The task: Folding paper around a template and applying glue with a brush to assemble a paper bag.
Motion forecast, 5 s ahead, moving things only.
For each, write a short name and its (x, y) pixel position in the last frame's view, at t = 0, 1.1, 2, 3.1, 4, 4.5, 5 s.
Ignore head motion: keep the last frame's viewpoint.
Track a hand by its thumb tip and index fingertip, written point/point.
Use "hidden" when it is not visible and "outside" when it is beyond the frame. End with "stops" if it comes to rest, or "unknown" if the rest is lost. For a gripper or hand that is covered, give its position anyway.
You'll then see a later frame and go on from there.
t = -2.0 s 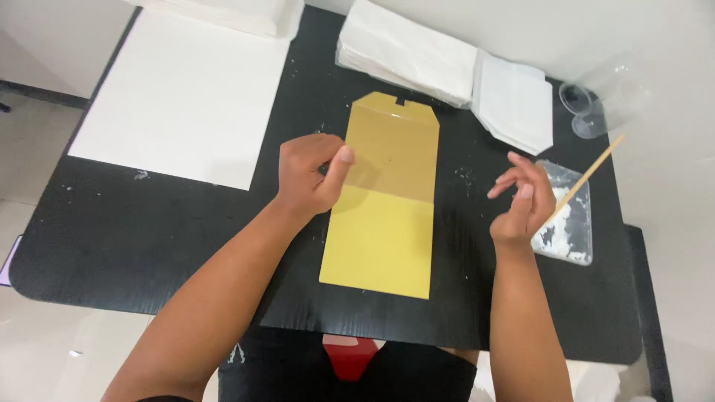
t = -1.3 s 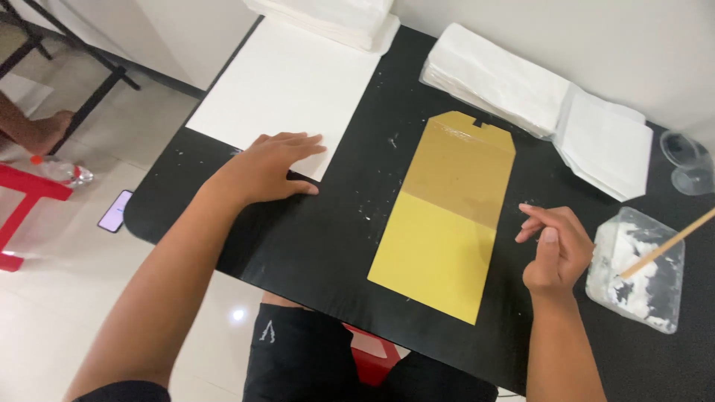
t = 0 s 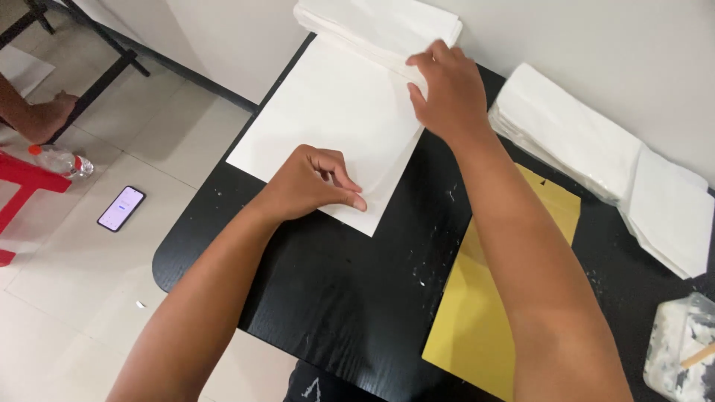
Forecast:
yellow cardboard template: (483, 285) (483, 285) (483, 285) (483, 285) (513, 282) (344, 249) (358, 259)
white paper sheet: (330, 128) (316, 116) (655, 304) outside outside (702, 329) (622, 304)
left hand: (368, 206)/(352, 199) (361, 184)/(363, 182) (456, 134)/(430, 137) (518, 169)/(516, 160) (533, 170)/(537, 168) (415, 132)/(430, 92) (429, 137)/(449, 111)
right hand: (411, 86)/(411, 64) (420, 74)/(411, 59) outside outside outside (710, 326)/(686, 295) (667, 321)/(669, 293)

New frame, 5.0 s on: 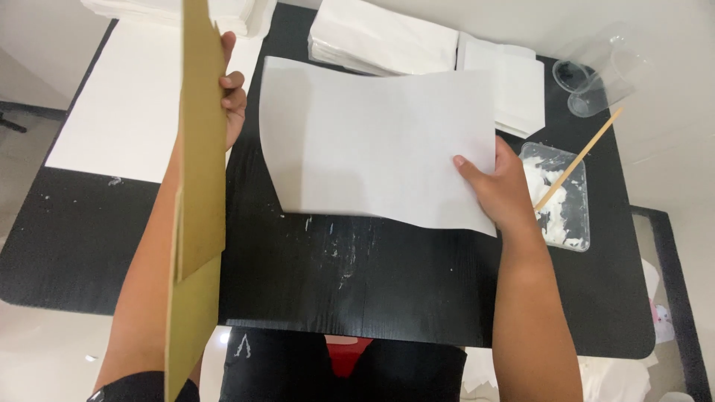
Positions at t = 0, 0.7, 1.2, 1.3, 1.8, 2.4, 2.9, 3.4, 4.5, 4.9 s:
yellow cardboard template: (199, 207) (354, 210) (358, 216) (358, 212) (359, 213) stops
white paper sheet: (380, 145) (426, 159) (424, 151) (424, 151) (424, 150) (425, 149) (425, 149) (425, 150) stops
left hand: (203, 65)/(214, 35) (324, 84)/(330, 89) (345, 125)/(343, 121) (346, 121)/(344, 116) (348, 123)/(345, 119) (351, 123)/(347, 118) (351, 124)/(348, 115) (351, 127)/(346, 114) (387, 171)/(383, 134) (385, 172)/(381, 134)
right hand: (457, 157)/(466, 137) (434, 157)/(449, 122) (428, 162)/(429, 140) (429, 163)/(430, 140) (424, 162)/(432, 139) (417, 166)/(429, 138) (416, 169)/(429, 137) (417, 168)/(429, 138) (436, 157)/(456, 135) (464, 172)/(493, 132)

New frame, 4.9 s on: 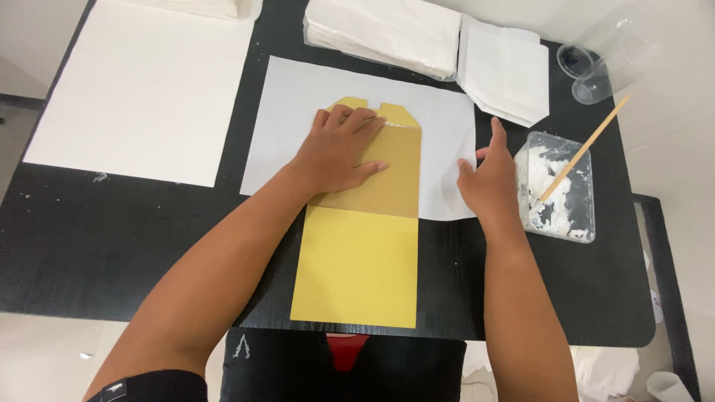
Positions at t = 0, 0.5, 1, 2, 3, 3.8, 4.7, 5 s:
yellow cardboard template: (362, 209) (360, 211) (360, 210) (357, 212) (354, 218) (366, 240) (366, 257) (367, 239)
white paper sheet: (430, 145) (289, 126) (282, 126) (378, 140) (389, 112) (400, 142) (398, 164) (394, 157)
left hand: (384, 165)/(380, 125) (381, 164)/(378, 125) (369, 162)/(374, 135) (370, 151)/(369, 121) (415, 173)/(419, 132) (428, 218)/(440, 179) (399, 238)/(403, 235) (385, 219)/(395, 201)
right hand: (466, 164)/(496, 123) (415, 137)/(431, 90) (371, 142)/(381, 93) (394, 239)/(408, 191) (396, 256)/(408, 213) (410, 275)/(423, 232) (407, 276)/(419, 235) (415, 237)/(424, 239)

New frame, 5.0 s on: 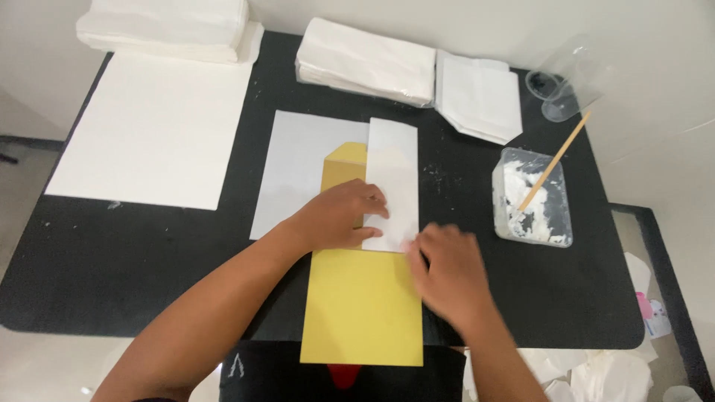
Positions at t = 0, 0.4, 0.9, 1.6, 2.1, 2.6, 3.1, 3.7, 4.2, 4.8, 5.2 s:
white paper sheet: (385, 176) (309, 173) (374, 199) (368, 194) (368, 200) (360, 209) (370, 183) (373, 186) (367, 187) (382, 187) (378, 176)
left hand: (380, 233)/(388, 217) (378, 233)/(387, 213) (345, 179)/(346, 157) (313, 160)/(271, 88) (301, 149)/(303, 159) (358, 173)/(355, 177) (362, 205)/(363, 189) (377, 210)/(371, 167) (376, 210)/(369, 166) (369, 209)/(357, 171) (362, 211)/(349, 166)
right hand: (408, 248)/(418, 251) (377, 165)/(382, 138) (373, 167)/(380, 140) (374, 169)/(381, 139) (373, 169)/(382, 141) (372, 170)/(382, 143) (380, 172)/(382, 141) (383, 161)/(389, 137) (368, 167)/(367, 140) (311, 149)/(328, 129) (295, 171)/(322, 152)

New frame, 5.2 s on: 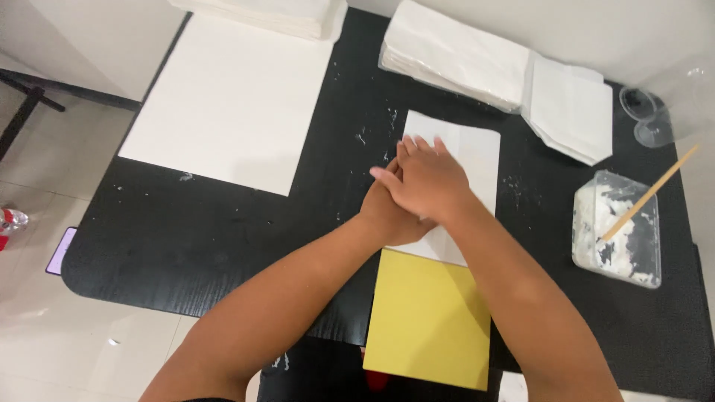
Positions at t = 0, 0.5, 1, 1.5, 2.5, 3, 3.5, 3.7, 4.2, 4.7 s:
yellow cardboard template: (433, 266) (434, 269) (437, 268) (465, 277) (487, 280) (487, 279) stops
white paper sheet: (464, 184) (449, 206) (446, 189) (481, 198) (493, 200) (498, 199) stops
left hand: (444, 219)/(430, 168) (450, 218)/(442, 178) (430, 205)/(438, 184) (460, 245)/(472, 201) (442, 301)/(472, 228) (459, 266)/(500, 220) (496, 265)/(470, 231) (484, 249)/(441, 223) (474, 272)/(468, 228) (464, 268)/(466, 233)
right hand: (375, 166)/(399, 147) (413, 140)/(427, 112) (457, 382)/(449, 317) (523, 333)/(520, 283) (501, 227)/(505, 202) (507, 225)/(509, 200) (511, 226)/(508, 201) (516, 224)/(511, 201) (520, 223)/(511, 201) outside/(695, 183)

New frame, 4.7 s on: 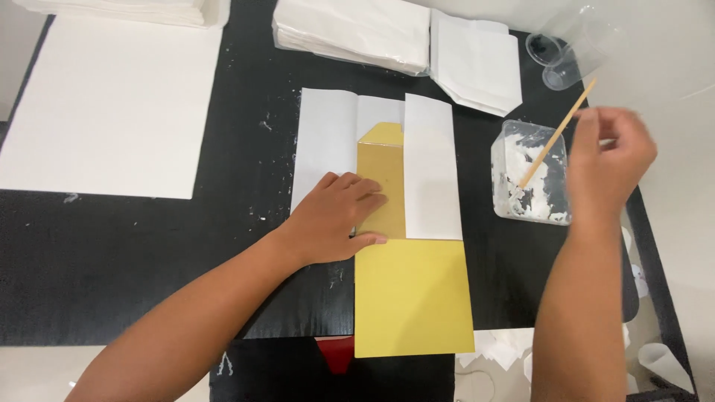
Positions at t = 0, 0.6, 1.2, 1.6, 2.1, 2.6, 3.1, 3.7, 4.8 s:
wooden glue brush: (556, 135) (586, 130) (647, 134) (635, 135) (642, 130) (640, 135) (649, 134) (635, 139) (611, 145)
left hand: (382, 240)/(381, 204) (384, 235)/(385, 199) (383, 233)/(388, 199) (384, 233)/(389, 199) (383, 233)/(389, 199) (384, 232)/(389, 199) (383, 233)/(388, 200) (387, 245)/(380, 181) (385, 197)/(343, 202)
right hand: (592, 118)/(576, 118) (592, 120)/(583, 127) (682, 124)/(661, 125) (656, 122)/(673, 118) (644, 122)/(653, 116) (656, 124)/(665, 117) (657, 125)/(666, 116) (656, 127)/(666, 124) (649, 135)/(658, 128)

